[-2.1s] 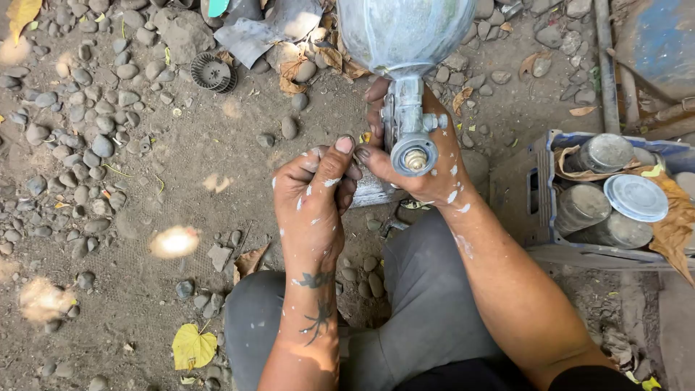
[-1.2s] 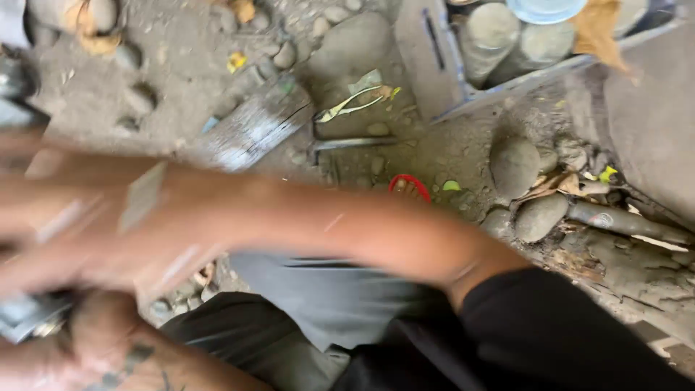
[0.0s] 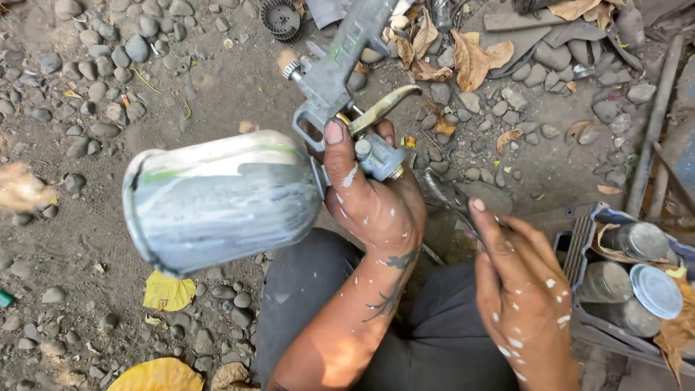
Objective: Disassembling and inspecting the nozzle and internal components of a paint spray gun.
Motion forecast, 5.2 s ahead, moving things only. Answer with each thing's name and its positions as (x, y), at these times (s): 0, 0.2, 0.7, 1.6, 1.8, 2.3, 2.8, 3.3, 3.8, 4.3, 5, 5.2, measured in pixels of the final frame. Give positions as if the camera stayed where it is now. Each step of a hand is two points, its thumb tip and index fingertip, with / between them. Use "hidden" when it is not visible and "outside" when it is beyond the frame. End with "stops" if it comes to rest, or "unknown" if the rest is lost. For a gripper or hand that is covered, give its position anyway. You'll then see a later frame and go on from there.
gray paint spray gun with metal cup: (304, 174) (314, 172) (288, 183) (257, 146) (270, 137) (286, 154) (277, 163) (262, 168) (291, 151) (282, 126) (389, 140) (404, 146)
metal slip-joint pliers: (458, 206) (459, 198) (435, 206) (405, 230) (384, 237) (424, 206) (413, 209) (411, 227) (402, 249) (439, 284) (673, 297) (679, 301)
left hand: (328, 134)/(327, 110) (334, 133)/(349, 122) (296, 141)/(326, 122) (276, 119)/(320, 92) (280, 108)/(304, 72) (317, 108)/(349, 109) (299, 115)/(328, 118) (287, 118)/(305, 103) (334, 127)/(361, 116) (315, 103)/(328, 104) (416, 151)/(416, 149) (443, 153)/(442, 154)
right hand: (487, 245)/(477, 198) (478, 237)/(493, 218) (453, 259)/(459, 246) (457, 276)/(453, 308) (444, 266)/(431, 307) (422, 266)/(443, 258) (420, 268)/(437, 262) (416, 273)/(431, 269) (457, 302)/(447, 328) (488, 353)/(458, 347) (631, 301)/(679, 304) (667, 259)/outside

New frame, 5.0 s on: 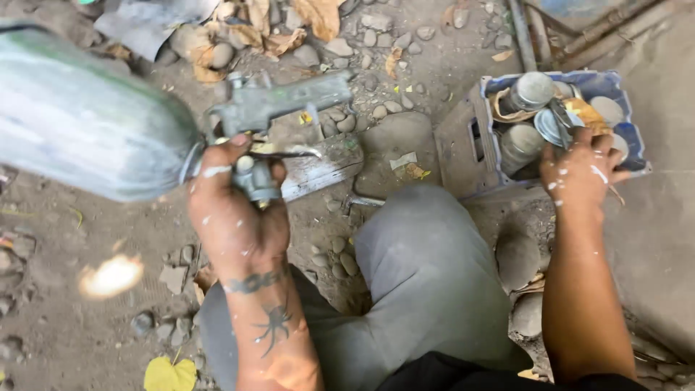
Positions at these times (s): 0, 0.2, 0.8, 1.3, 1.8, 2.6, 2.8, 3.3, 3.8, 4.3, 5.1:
gray paint spray gun with metal cup: (187, 152) (205, 149) outside outside outside outside outside outside outside (300, 0) outside
black rubber gasket ring: hidden hidden hidden (315, 134) (314, 141) (367, 152) (366, 159) (363, 173) (342, 177) (340, 167) (315, 132)
round metal air cap: hidden hidden hidden (265, 197) (264, 209) hidden hidden hidden hidden (264, 242) (254, 218)
left hand: (222, 146)/(224, 143) (243, 134)/(251, 133) (209, 122)/(232, 117) (316, 145)/(295, 135) (303, 157)/(280, 137) (359, 169)/(337, 155) (352, 172)/(339, 159) (351, 187)/(332, 171) (335, 186)/(317, 169) (331, 175)/(315, 163) (302, 148)/(277, 139)
right hand: (541, 144)/(576, 124) (508, 104)/(528, 72) (338, 123)/(327, 22) (286, 101)/(284, 9) (282, 109)/(296, 12) (344, 174)/(271, 69) (328, 186)/(266, 62) (330, 206)/(265, 67) (306, 192)/(266, 56) (303, 190)/(269, 69) (331, 177)/(271, 31)

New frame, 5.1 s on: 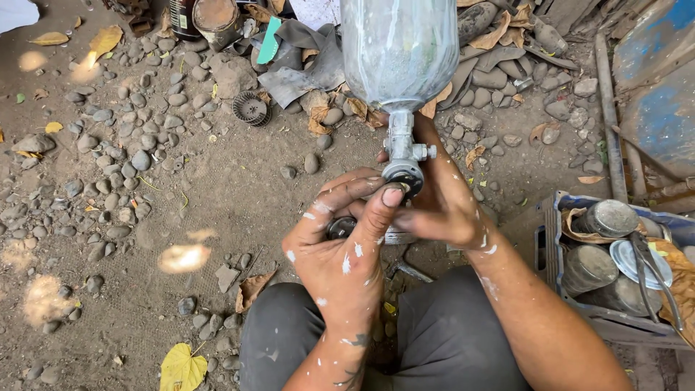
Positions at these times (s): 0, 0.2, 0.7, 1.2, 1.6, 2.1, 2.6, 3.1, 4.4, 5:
gray paint spray gun with metal cup: (401, 98) (403, 105) (403, 107) (375, 112) (352, 129) (351, 134) (377, 106) (373, 109) (392, 104) (410, 101)
black rubber gasket ring: (404, 185) (412, 191) (415, 184) (401, 193) (407, 194) (407, 203) (401, 182) (400, 186) (405, 190) (409, 191)
round metal air cap: (341, 229) (343, 232) (355, 230) (341, 223) (336, 236) (341, 227) (349, 224) (350, 223) hidden hidden
left hand: (391, 192)/(376, 182) (400, 198)/(387, 188) (405, 196)/(393, 188) (385, 203)/(371, 176) (395, 204)/(378, 194) (389, 198)/(372, 194) (407, 198)/(386, 157) (397, 208)/(388, 163) (401, 201)/(395, 160) (395, 199)/(401, 168)
right hand: (403, 222)/(394, 115) (406, 190)/(404, 108) (394, 208)/(402, 121) (412, 215)/(381, 136) (417, 217)/(391, 138) (409, 204)/(388, 143) (436, 190)/(400, 117) (420, 190)/(397, 123) (418, 211)/(409, 123) (405, 213)/(425, 129)

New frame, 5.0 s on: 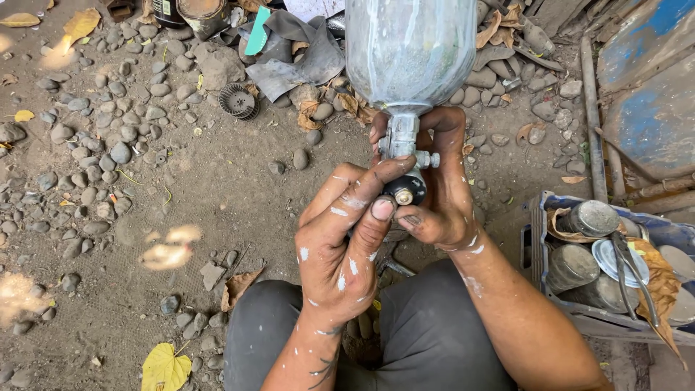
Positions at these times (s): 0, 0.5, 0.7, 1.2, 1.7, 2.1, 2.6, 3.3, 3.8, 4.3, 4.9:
gray paint spray gun with metal cup: (406, 100) (399, 103) (388, 109) (387, 108) (383, 105) (392, 103) (419, 91) (377, 125) (398, 136) (399, 130) (413, 109)
black rubber gasket ring: (404, 192) (407, 198) (402, 200) (407, 195) (401, 191) (403, 192) (422, 170) (394, 207) (407, 225) (413, 218) (413, 202)
round metal air cap: hidden hidden (344, 230) (354, 232) (350, 228) (355, 228) (316, 192) (319, 211) (321, 232) (330, 230) (358, 229)
left hand: (391, 201)/(398, 169) (383, 216)/(397, 167) (386, 203)/(393, 168) (392, 200)/(397, 167) (391, 216)/(389, 169) (403, 212)/(396, 165) (304, 171)/(306, 154) (371, 207)/(371, 187) (394, 238)/(383, 204) (395, 226)/(390, 198) (423, 219)/(405, 184)
right hand: (400, 216)/(421, 128) (446, 207)/(416, 126) (434, 211)/(407, 130) (430, 200)/(406, 131) (448, 190)/(403, 127) (424, 205)/(408, 128) (414, 192)/(432, 111) (391, 226)/(405, 144) (428, 234)/(428, 152) (399, 242)/(422, 146) (433, 231)/(431, 133)

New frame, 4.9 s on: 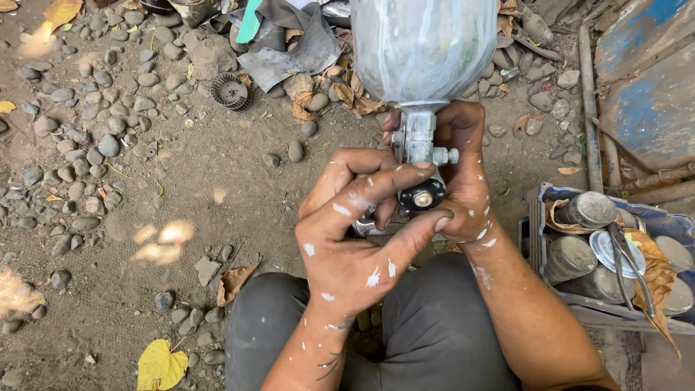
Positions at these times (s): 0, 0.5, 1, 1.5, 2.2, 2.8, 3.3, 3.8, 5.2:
gray paint spray gun with metal cup: (420, 98) (425, 100) (487, 76) (476, 71) (434, 83) (421, 85) stops
black rubber gasket ring: (421, 195) (436, 195) (480, 140) (470, 134) (447, 150) hidden hidden hidden hidden
round metal air cap: (364, 225) (367, 218) (367, 167) (399, 165) (436, 170) (433, 158) (435, 169) (425, 168) (423, 176)
left hand: (432, 214)/(414, 177) (451, 223)/(415, 156) (372, 190)/(368, 124) (411, 189)/(401, 136) (439, 189)/(421, 156) (435, 188)/(434, 151) (439, 194)/(421, 168) (425, 193)/(413, 171) (432, 203)/(414, 176)
right hand: (442, 227)/(438, 123) (445, 223)/(441, 117) (442, 149)/(495, 87) (439, 136)/(491, 88) (410, 162)/(455, 97) (413, 171)/(440, 103) (415, 201)/(442, 106) (404, 168)/(438, 110) (397, 187)/(439, 116)

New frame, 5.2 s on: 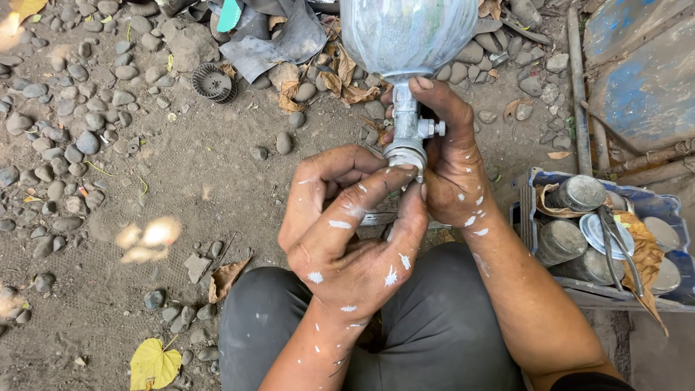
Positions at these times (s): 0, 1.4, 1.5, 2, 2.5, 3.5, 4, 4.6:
gray paint spray gun with metal cup: (407, 72) (421, 63) (424, 62) (448, 76) (502, 88) (473, 100) (515, 33) (516, 33)
black rubber gasket ring: hidden hidden hidden hidden hidden hidden (442, 113) (457, 108)
round metal air cap: (406, 162) (406, 157) (399, 152) (388, 159) (402, 167) (388, 168) (369, 156) (372, 165)
left hand: (417, 191)/(396, 163) (416, 180)/(388, 146) (406, 175)/(383, 140) (389, 174)/(371, 150) (414, 195)/(381, 144) (402, 193)/(378, 146) (355, 186)/(365, 133) (353, 187)/(377, 143)
right hand: (383, 175)/(424, 100) (387, 168)/(430, 95) (401, 140)/(425, 95) (419, 146)/(417, 103) (444, 146)/(468, 126) (435, 159)/(426, 135) (447, 125)/(503, 67) (451, 122)/(517, 60)

